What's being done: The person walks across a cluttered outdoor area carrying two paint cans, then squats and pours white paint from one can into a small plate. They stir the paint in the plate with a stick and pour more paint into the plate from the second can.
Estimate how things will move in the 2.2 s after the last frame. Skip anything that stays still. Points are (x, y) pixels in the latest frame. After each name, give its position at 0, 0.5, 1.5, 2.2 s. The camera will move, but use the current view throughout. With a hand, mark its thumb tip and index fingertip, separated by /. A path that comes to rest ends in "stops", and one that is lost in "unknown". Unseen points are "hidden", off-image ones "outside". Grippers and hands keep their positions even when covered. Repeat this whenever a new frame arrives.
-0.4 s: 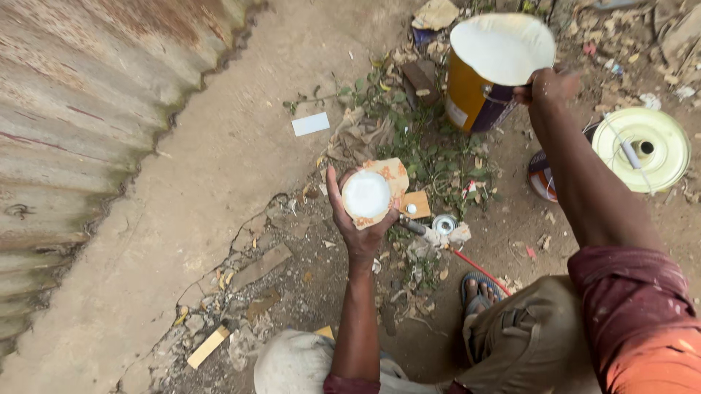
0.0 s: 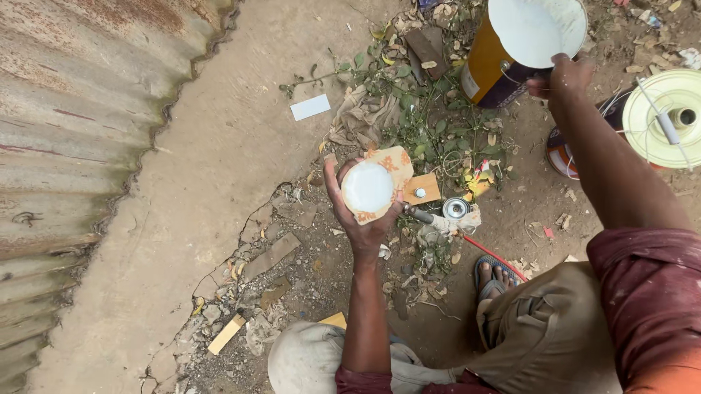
spray gun cup with patterned strainer cloth: (369, 187) (348, 204) (349, 193) (360, 187)
left hand: (400, 194)/(328, 159) (379, 217)/(305, 180) (380, 200)/(311, 168) (390, 197)/(323, 159)
right hand: (562, 53)/(569, 53) (430, 205)/(417, 186) (671, 123)/(680, 117) (654, 121)/(663, 116)

